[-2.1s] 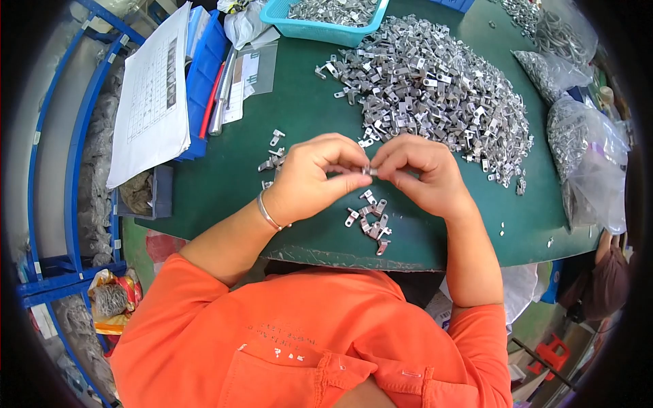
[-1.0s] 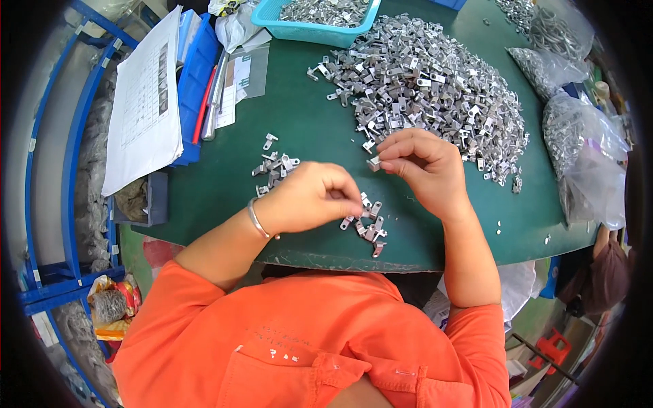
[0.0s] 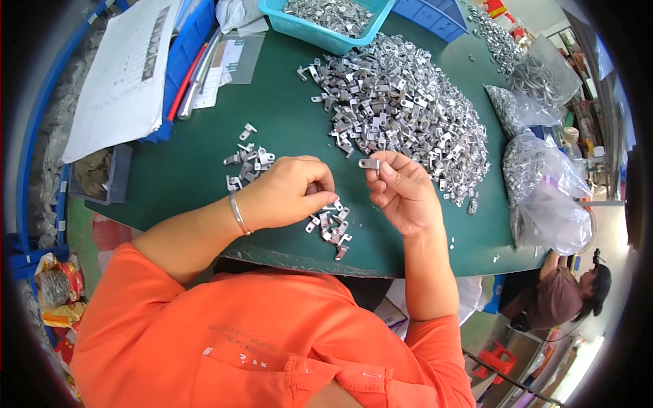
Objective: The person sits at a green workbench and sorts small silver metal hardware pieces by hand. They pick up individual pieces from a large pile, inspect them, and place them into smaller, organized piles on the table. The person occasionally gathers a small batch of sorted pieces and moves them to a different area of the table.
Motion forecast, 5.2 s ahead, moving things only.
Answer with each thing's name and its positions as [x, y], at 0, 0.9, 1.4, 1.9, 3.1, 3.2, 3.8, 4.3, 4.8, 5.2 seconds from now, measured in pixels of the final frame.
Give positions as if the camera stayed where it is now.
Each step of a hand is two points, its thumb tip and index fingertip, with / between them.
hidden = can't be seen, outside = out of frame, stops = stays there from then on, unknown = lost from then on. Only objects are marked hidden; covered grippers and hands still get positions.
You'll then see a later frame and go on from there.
small silver metal bracket: [369, 163] [381, 177] [356, 199] [340, 168] [348, 190] hidden hidden hidden hidden hidden
small silver metal bracket: hidden hidden hidden hidden hidden hidden [369, 155] [350, 174] [315, 167] hidden
left hand: [329, 199]/[325, 193] [333, 221]/[340, 200] [346, 208]/[352, 191] [333, 173]/[342, 160] [338, 193]/[341, 185] [337, 201]/[341, 196] [340, 195]/[344, 166] [336, 171]/[341, 173] [300, 175]/[305, 166] [317, 136]/[322, 126]
right hand: [383, 163]/[372, 157] [383, 180]/[386, 174] [364, 203]/[364, 185] [323, 231]/[318, 213] [350, 200]/[351, 195] [353, 211]/[354, 204] [360, 163]/[373, 151] [353, 176]/[350, 165] [355, 180]/[357, 176] [384, 147]/[386, 139]

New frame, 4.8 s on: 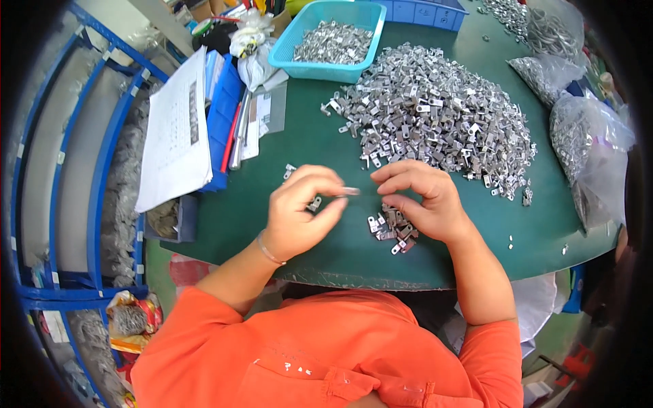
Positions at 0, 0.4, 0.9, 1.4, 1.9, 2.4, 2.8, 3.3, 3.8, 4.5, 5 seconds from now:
small silver metal bracket: hidden hidden [359, 153] [379, 159] [384, 170] [355, 166] hidden hidden hidden hidden hidden
small silver metal bracket: hidden hidden hidden hidden hidden hidden hidden [338, 130] [331, 177] hidden hidden
small silver metal bracket: hidden hidden hidden hidden hidden [363, 163] [363, 163] [363, 163] [363, 163] [376, 174] [300, 184]
left hand: [337, 201]/[338, 192] [350, 162]/[351, 153] [355, 150]/[352, 145] [371, 148]/[373, 151] [371, 164]/[379, 161] [335, 163]/[340, 159] [318, 154]/[319, 147] [335, 132]/[333, 135] [322, 178]/[322, 178] [365, 164]/[365, 161] [298, 177]/[303, 174]
right hand: [389, 196]/[387, 191] [411, 157]/[409, 149] [399, 165]/[398, 156] [388, 171]/[389, 160] [391, 177]/[394, 161] [393, 179]/[391, 168] [400, 171]/[397, 161] [399, 170]/[397, 162] [390, 181]/[387, 172] [380, 189]/[385, 177] [398, 177]/[397, 170]

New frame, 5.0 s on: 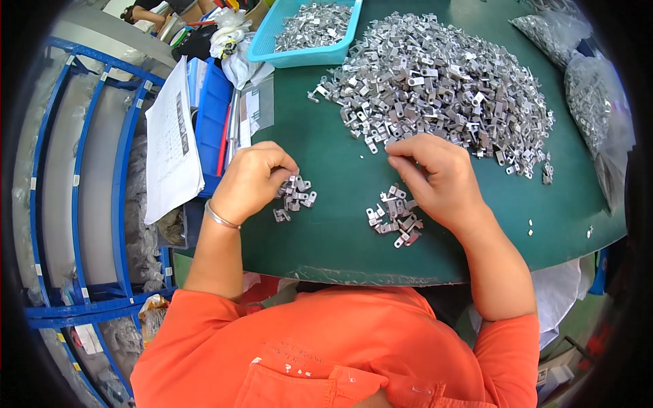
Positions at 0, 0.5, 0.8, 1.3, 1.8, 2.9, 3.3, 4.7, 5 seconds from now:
small silver metal bracket: hidden [328, 109] [371, 175] hidden hidden hidden hidden hidden hidden
small silver metal bracket: hidden hidden hidden hidden hidden hidden hidden [406, 200] [404, 217]
left hand: [293, 172]/[296, 168] [326, 112]/[324, 112] [360, 171]/[366, 170] [367, 200]/[370, 198] [374, 184]/[373, 162] [291, 171]/[295, 166] [288, 180]/[289, 166] [333, 191]/[336, 175] [390, 217]/[393, 206]
right hand: [394, 161]/[393, 154] [396, 157]/[390, 145] [384, 175]/[376, 162] [399, 187]/[397, 180] [388, 157]/[385, 149] [386, 239]/[381, 225] [422, 158]/[429, 155] [416, 205]/[421, 201] [430, 223]/[426, 219]

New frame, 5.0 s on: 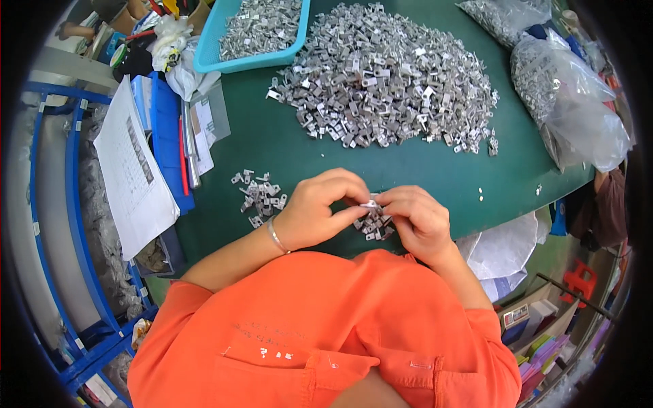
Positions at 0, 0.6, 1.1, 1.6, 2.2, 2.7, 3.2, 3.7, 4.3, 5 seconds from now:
small silver metal bracket: hidden [389, 153] [343, 185] [352, 206] hidden hidden hidden hidden hidden hidden
small silver metal bracket: hidden hidden hidden hidden [365, 174] [364, 213] hidden hidden hidden hidden
small silver metal bracket: hidden hidden hidden hidden hidden hidden [369, 179] [274, 187] hidden hidden
small silver metal bracket: hidden hidden hidden hidden hidden hidden [362, 152] [366, 153] [324, 186] hidden
left hand: [358, 207]/[360, 198] [287, 180]/[287, 171] [333, 192]/[336, 181] [352, 210]/[351, 203] [353, 184]/[354, 164] [353, 217]/[356, 213] [358, 188]/[363, 172] [263, 190]/[266, 186] [317, 190]/[317, 181] [345, 179]/[351, 173]
right hand: [393, 206]/[391, 206] [398, 155]/[397, 151] [377, 176]/[375, 169] [376, 143]/[380, 139] [369, 180]/[376, 168] [374, 160]/[373, 153] [382, 187]/[379, 181] [376, 161]/[375, 153] [369, 174]/[362, 168] [376, 174]/[372, 177]

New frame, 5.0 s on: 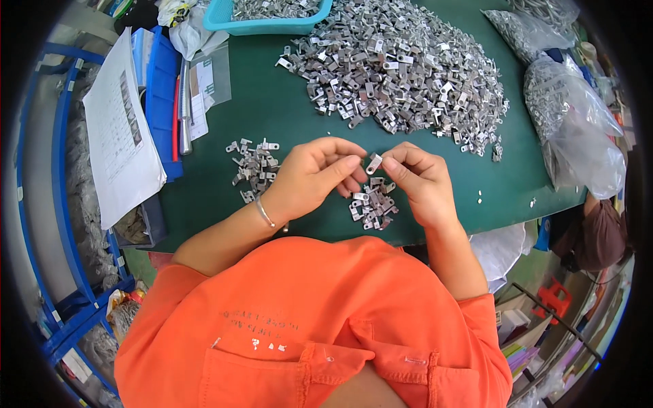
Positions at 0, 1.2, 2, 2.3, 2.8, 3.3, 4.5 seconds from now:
small silver metal bracket: hidden [378, 156] [330, 168] hidden hidden hidden hidden
left hand: [351, 161]/[357, 156] [348, 126]/[353, 124] [328, 171]/[333, 158] [268, 150]/[274, 143] [306, 99]/[316, 94] [322, 111]/[321, 82] [358, 201]/[359, 196]
right hand: [383, 160]/[378, 163] [381, 160]/[397, 144] [380, 136]/[379, 130] [357, 121]/[350, 113] [362, 134]/[365, 128] [366, 104]/[374, 107] [400, 143]/[399, 136]

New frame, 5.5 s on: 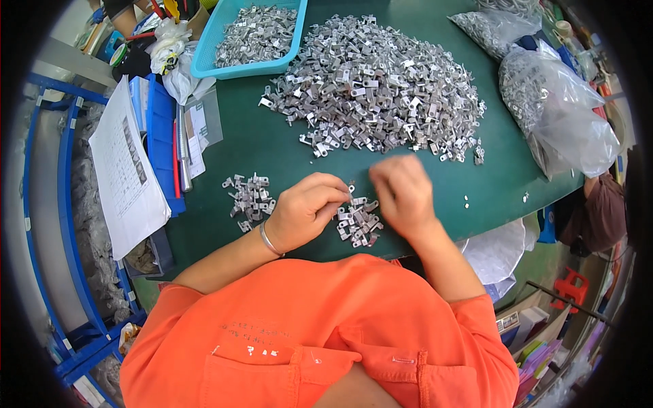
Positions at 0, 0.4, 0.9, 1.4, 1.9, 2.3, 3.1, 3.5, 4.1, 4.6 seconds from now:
small silver metal bracket: hidden [376, 141] [350, 192] hidden hidden hidden hidden hidden hidden hidden
small silver metal bracket: hidden hidden hidden [381, 157] [368, 205] hidden hidden hidden hidden hidden
small silver metal bracket: hidden hidden hidden [357, 166] [357, 166] [365, 164] [370, 166] [364, 187] hidden hidden
left hand: [340, 203]/[346, 198] [341, 205]/[343, 199] [343, 193]/[347, 184] [332, 171]/[337, 178] [356, 195]/[361, 194] [345, 213]/[346, 209] [344, 200]/[348, 179] [358, 193]/[361, 182] [338, 214]/[341, 210] [328, 184]/[331, 174]
right hand: [379, 173]/[378, 168] [388, 148]/[387, 140] [388, 176]/[382, 170] [381, 164]/[388, 155] [374, 207]/[374, 199] [374, 171]/[377, 164] [381, 162]/[378, 163] [377, 181]/[370, 191] [335, 159]/[333, 153] [355, 187]/[346, 182]

